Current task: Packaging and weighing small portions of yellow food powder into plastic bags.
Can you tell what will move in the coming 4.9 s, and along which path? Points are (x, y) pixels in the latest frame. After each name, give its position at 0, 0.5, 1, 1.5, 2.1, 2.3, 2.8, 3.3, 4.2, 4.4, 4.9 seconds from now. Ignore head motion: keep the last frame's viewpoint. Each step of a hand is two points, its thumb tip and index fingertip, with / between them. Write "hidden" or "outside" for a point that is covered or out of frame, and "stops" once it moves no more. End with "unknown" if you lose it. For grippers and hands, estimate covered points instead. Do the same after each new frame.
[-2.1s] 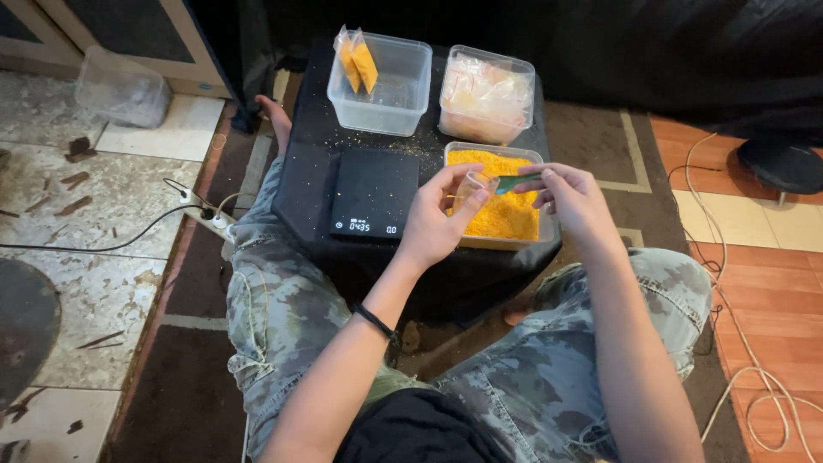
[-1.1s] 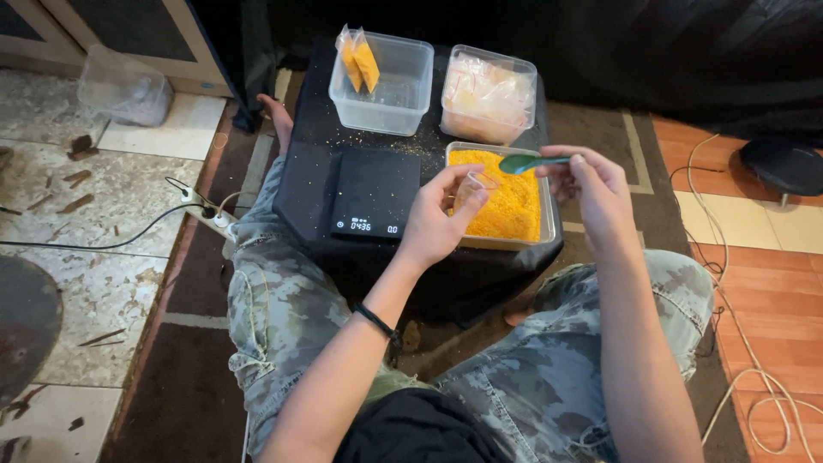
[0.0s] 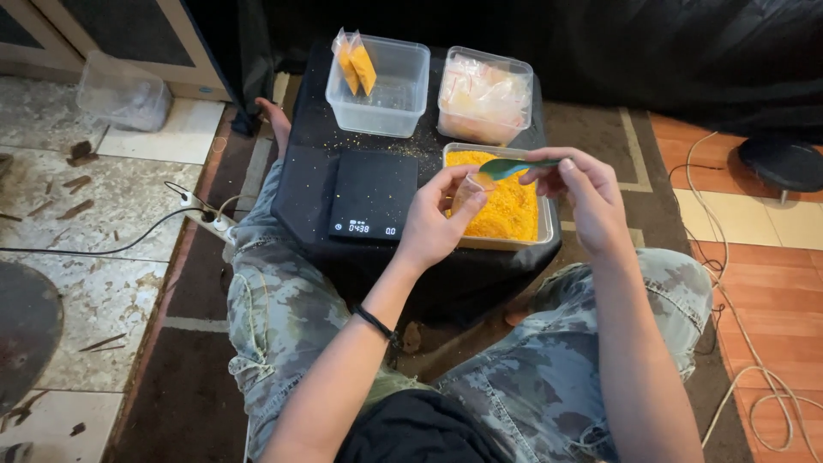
green plastic spoon: (517, 166) (515, 181) (531, 161) (531, 160) (510, 167) (509, 174) (532, 158) (532, 160) (528, 156) (520, 162) (531, 172)
right hand: (563, 162)/(530, 153) (543, 176)/(517, 170) (569, 159)/(539, 148) (573, 156)/(543, 147) (535, 167)/(509, 157) (530, 169)/(503, 162) (573, 158)/(541, 143) (568, 162)/(539, 150) (566, 155)/(537, 142) (561, 161)/(530, 149) (560, 168)/(535, 162)

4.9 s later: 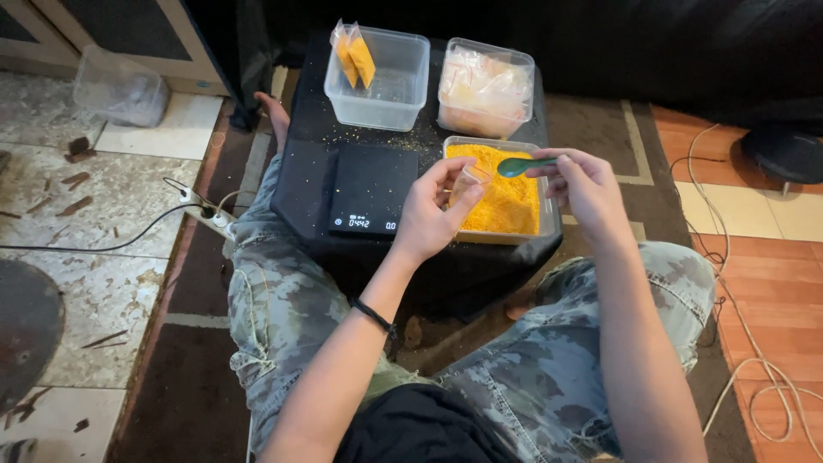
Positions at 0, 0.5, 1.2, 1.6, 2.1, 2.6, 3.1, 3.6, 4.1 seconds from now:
green plastic spoon: (531, 165) (516, 170) (530, 149) (510, 177) (527, 159) (508, 161) (531, 177) (525, 174) (541, 155)
right hand: (561, 160)/(535, 155) (547, 163)/(519, 160) (573, 149)/(541, 140) (538, 171)/(511, 169) (564, 154)/(535, 148) (548, 159)/(516, 149) (555, 167)/(528, 167) (554, 165)/(524, 165) (578, 148)/(547, 141)

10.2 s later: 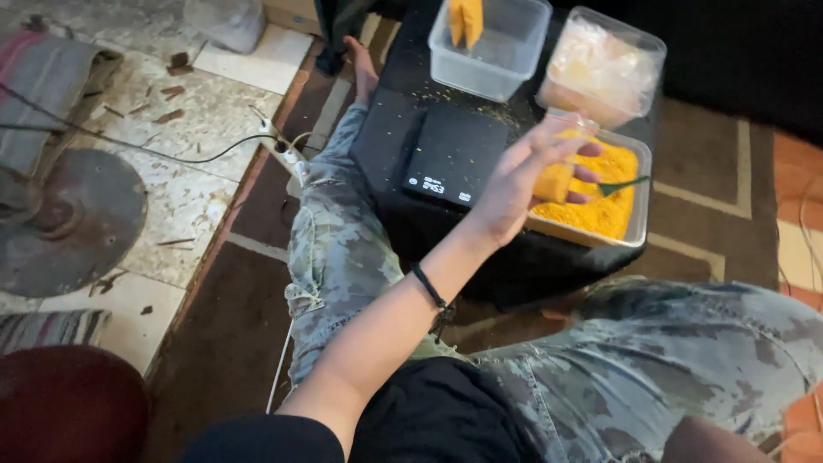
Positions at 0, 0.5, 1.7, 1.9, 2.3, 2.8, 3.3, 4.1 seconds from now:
green plastic spoon: (617, 186) (617, 186) (622, 187) (615, 189) (638, 183) (662, 177) (620, 174) (627, 211)
small clear zip bag of yellow powder: (558, 170) (551, 170) (548, 183) (548, 181) (547, 185) (556, 183) (560, 185) (564, 187)
left hand: (569, 144)/(579, 120) (564, 149)/(576, 139) (536, 131)/(586, 148) (537, 130)/(587, 152) (545, 138)/(588, 158) (585, 181)/(580, 139) (598, 196)/(583, 159) (601, 188)/(581, 164)

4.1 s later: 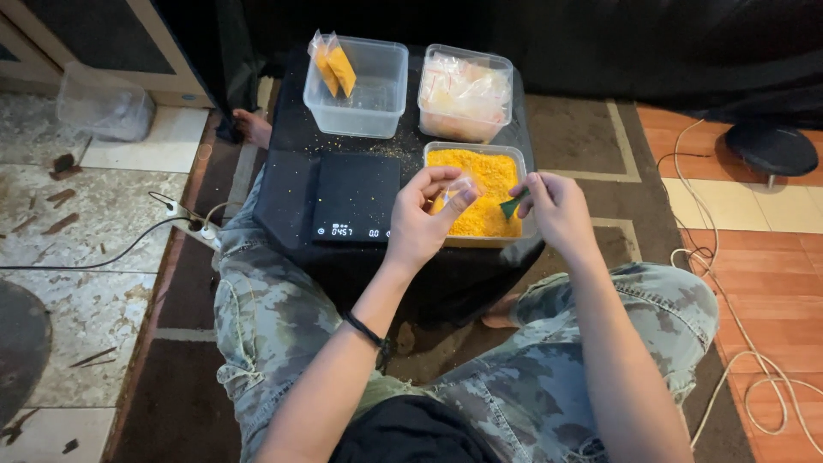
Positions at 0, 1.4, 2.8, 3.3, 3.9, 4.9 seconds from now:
green plastic spoon: (516, 203) (531, 160) (515, 183) (508, 186) (492, 183) (523, 178)
right hand: (533, 175)/(514, 194) (552, 155)/(528, 156) (545, 170)/(515, 175) (535, 171)/(506, 175) (532, 168)/(501, 174) (554, 163)/(523, 168)

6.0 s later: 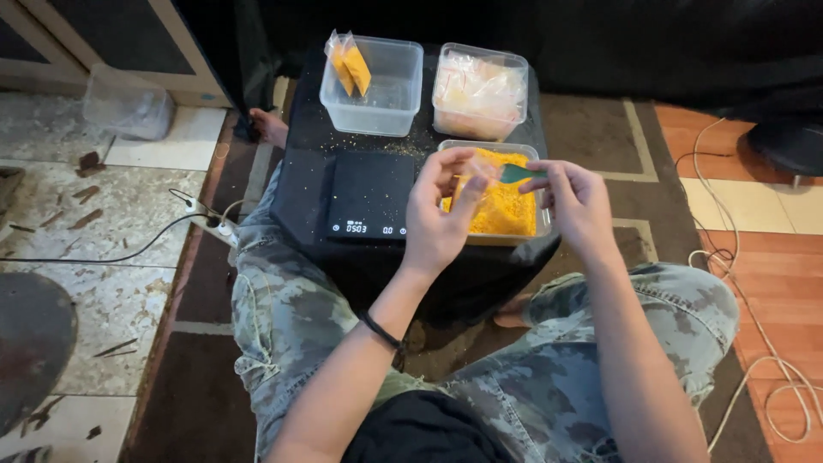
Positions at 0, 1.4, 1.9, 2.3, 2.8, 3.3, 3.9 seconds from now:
green plastic spoon: (525, 174) (508, 181) (516, 199) (519, 190) (540, 173) (538, 188) (525, 186)
small clear zip bag of yellow powder: (471, 180) (467, 196) stops
right hand: (552, 165)/(527, 167) (546, 167)/(515, 174) (538, 179)/(512, 191) (545, 172)/(516, 181) (578, 154)/(542, 160) (563, 167)/(534, 177) (543, 171)/(516, 179)

